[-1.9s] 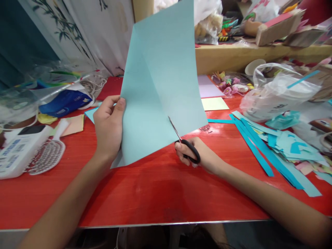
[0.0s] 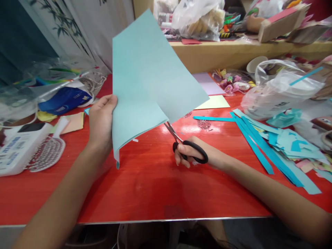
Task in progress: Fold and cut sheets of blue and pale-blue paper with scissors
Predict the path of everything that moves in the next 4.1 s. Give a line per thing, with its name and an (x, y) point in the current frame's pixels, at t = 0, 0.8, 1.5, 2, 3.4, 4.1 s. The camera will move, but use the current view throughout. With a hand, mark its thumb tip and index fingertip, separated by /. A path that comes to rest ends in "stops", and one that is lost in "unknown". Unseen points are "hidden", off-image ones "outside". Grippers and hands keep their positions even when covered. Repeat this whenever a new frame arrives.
pale-blue folded paper sheet: (149, 82) (157, 92) (153, 91) (152, 95) (163, 80) (169, 92)
black-handled scissors: (184, 144) (188, 135) (186, 135) (254, 111) hidden (185, 139)
left hand: (119, 97)/(121, 96) (125, 97)/(129, 99) (123, 97)/(126, 97) (123, 98)/(127, 99) (125, 96)/(130, 96) (135, 101)/(139, 102)
right hand: (174, 146)/(179, 166) (186, 131)/(186, 161) (182, 132)/(182, 159) (234, 104)/(214, 109) unknown

